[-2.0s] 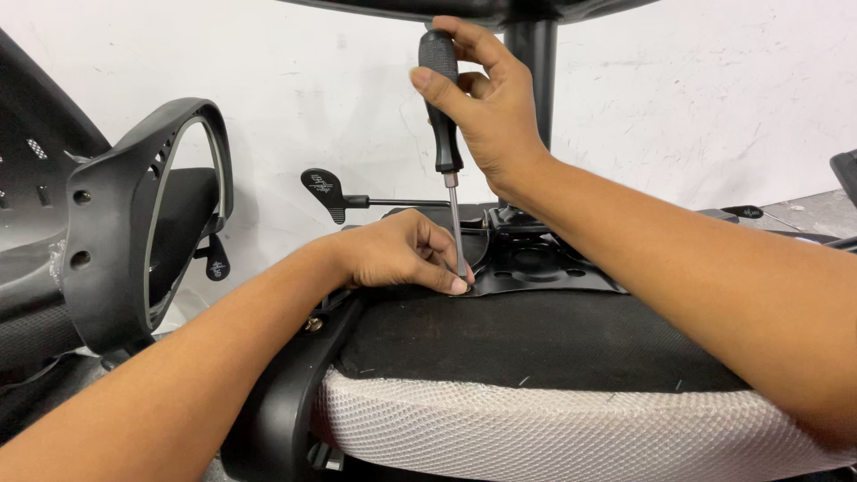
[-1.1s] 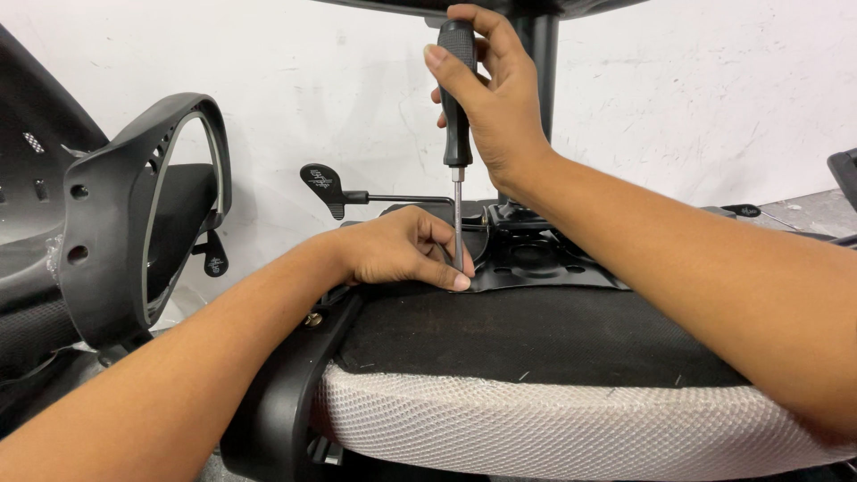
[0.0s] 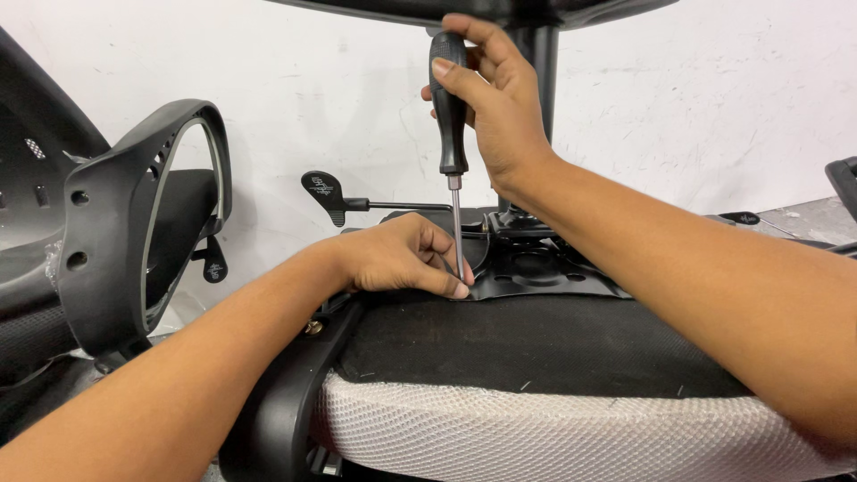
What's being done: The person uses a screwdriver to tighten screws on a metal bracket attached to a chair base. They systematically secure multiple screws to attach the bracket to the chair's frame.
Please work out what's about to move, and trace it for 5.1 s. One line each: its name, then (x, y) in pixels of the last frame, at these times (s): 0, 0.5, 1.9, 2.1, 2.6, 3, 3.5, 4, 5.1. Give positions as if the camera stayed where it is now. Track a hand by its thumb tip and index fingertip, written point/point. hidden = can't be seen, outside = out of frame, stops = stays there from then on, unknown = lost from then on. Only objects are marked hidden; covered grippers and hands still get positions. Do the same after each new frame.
left hand: (461, 297)/(464, 288) (462, 297)/(460, 289) (456, 294)/(488, 230) (458, 296)/(484, 236) (466, 297)/(486, 247) (462, 295)/(492, 230) (460, 293)/(496, 252) (462, 297)/(496, 255) (458, 293)/(494, 239)
right hand: (436, 67)/(440, 26) (410, 97)/(435, 35) (455, 54)/(442, 22) (440, 66)/(445, 22) (448, 54)/(435, 21) (450, 45)/(437, 18) (441, 52)/(445, 19) (431, 73)/(444, 22) (423, 73)/(441, 21)

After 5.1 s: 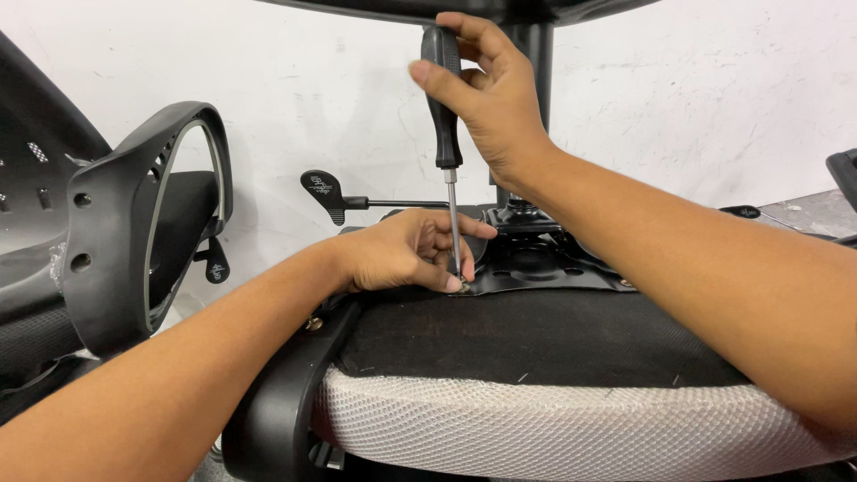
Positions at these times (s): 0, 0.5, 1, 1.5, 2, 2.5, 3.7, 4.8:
left hand: (457, 292)/(492, 238) (457, 291)/(495, 245) (461, 296)/(491, 252) (465, 294)/(486, 250) (462, 291)/(484, 247) (463, 295)/(482, 253) (450, 295)/(496, 242) (453, 292)/(486, 240)
right hand: (419, 71)/(437, 19) (440, 72)/(440, 22) (445, 68)/(447, 16) (443, 57)/(439, 19) (438, 63)/(440, 22) (436, 59)/(441, 15) (445, 71)/(457, 15) (434, 91)/(457, 21)

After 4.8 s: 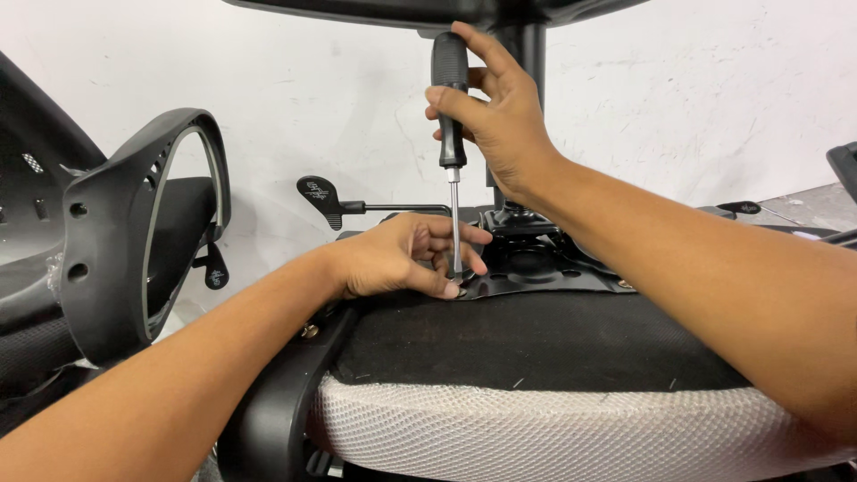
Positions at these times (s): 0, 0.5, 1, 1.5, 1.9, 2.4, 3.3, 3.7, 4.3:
black-handled screwdriver: (453, 153) (455, 157) (453, 158) (454, 160) (461, 160) (467, 159) (484, 153) (529, 163) (584, 208)
left hand: (454, 297)/(488, 245) (465, 300)/(480, 252) (459, 297)/(476, 261) (455, 305)/(455, 289) (456, 302)/(444, 299) (459, 300)/(445, 300) (459, 294)/(452, 294) (456, 293)/(483, 252) (499, 239)/(515, 216)
right hand: (434, 97)/(456, 27) (446, 94)/(467, 34) (451, 81)/(465, 37) (437, 89)/(452, 44) (449, 83)/(455, 50) (459, 83)/(465, 55) (489, 71)/(491, 46) (553, 84)/(566, 60) (555, 133)/(560, 140)

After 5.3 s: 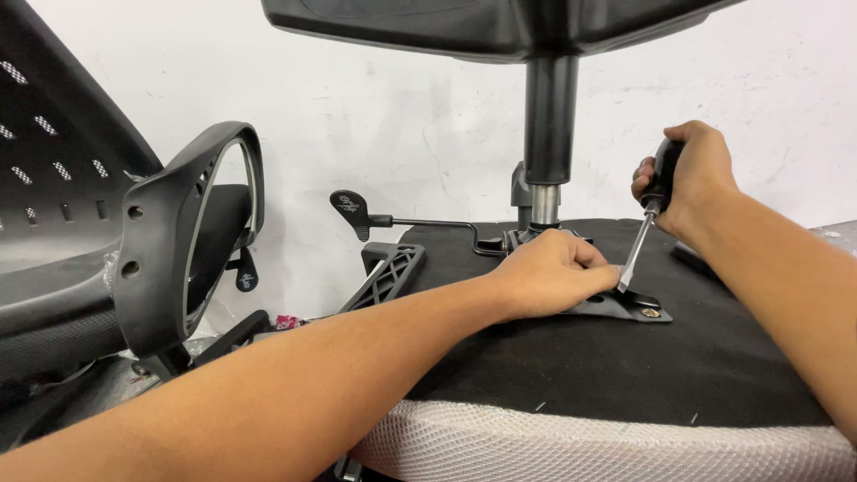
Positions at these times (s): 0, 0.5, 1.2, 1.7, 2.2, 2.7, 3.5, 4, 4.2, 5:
black-handled screwdriver: (653, 204) (679, 181) (671, 173) (661, 175) (658, 180) (664, 175) (662, 174) (658, 175) stops
left hand: (613, 278)/(591, 302) (623, 297)/(622, 298) (620, 297)/(620, 296) (624, 298)/(619, 293) (626, 298)/(629, 287) (638, 298)/(641, 287) (648, 297)/(639, 300) (648, 304)/(636, 298) (648, 309)/(637, 296) (662, 313)/(625, 307)
right hand: (673, 134)/(669, 148) (721, 87)/(704, 103) (714, 68)/(694, 80) (694, 65)/(677, 82) (687, 66)/(667, 86) (701, 55)/(662, 64) (719, 35)/(677, 55) (677, 43)/(666, 49) (694, 34)/(661, 46) (674, 42)/(636, 30)

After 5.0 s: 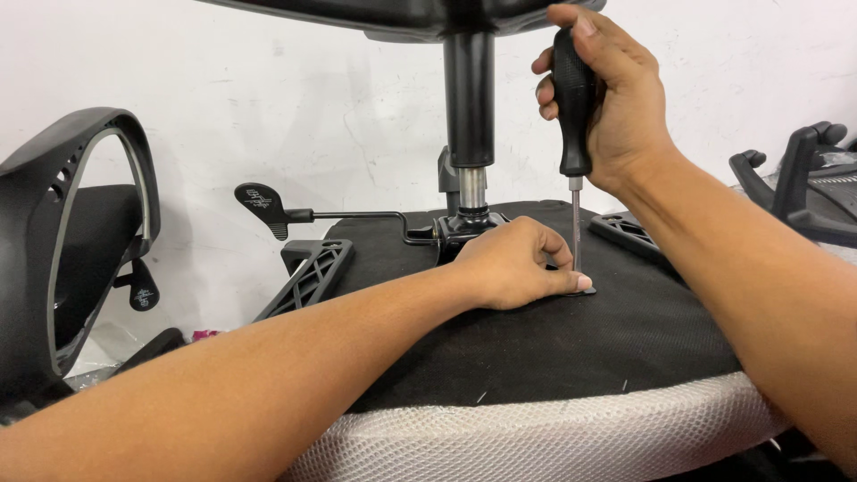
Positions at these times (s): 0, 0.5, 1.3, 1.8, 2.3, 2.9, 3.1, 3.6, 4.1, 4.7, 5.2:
left hand: (589, 292)/(557, 289) (591, 291)/(563, 280) (578, 289)/(561, 285) (561, 285)/(566, 282) (569, 285)/(572, 279) (590, 292)/(558, 294) (588, 292)/(561, 290) (589, 289)/(565, 286) (584, 292)/(560, 291) (581, 289)/(566, 283) (578, 287)/(565, 276)
right hand: (585, 26)/(551, 15) (583, 26)/(582, 26) (605, 16)/(566, 34) (586, 29)/(571, 25) (576, 33)/(586, 24) (613, 26)/(598, 19) (611, 29)/(592, 22) (610, 24)/(581, 14) (609, 33)/(595, 22) (618, 31)/(595, 18) (614, 31)/(590, 6)

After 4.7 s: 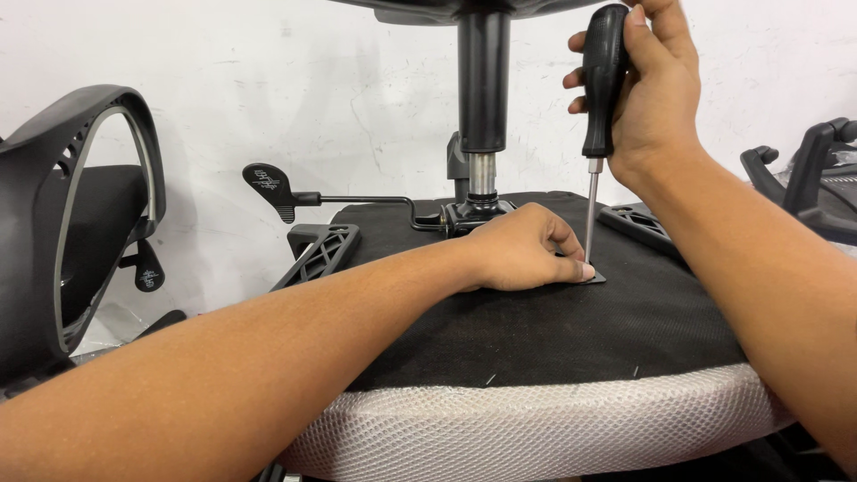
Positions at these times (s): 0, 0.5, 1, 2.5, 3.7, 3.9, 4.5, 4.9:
left hand: (591, 277)/(576, 272) (588, 275)/(574, 266) (586, 275)/(574, 268) (576, 275)/(570, 271) (568, 275)/(578, 269) (571, 275)/(578, 270) (585, 276)/(570, 271) (589, 277)/(567, 275)
right hand: (641, 14)/(617, 1) (637, 14)/outside (607, 22)/(614, 2) (639, 8)/(615, 19) (617, 15)/(618, 14) (640, 10)/(617, 6) (629, 14)/(610, 2) (599, 24)/outside

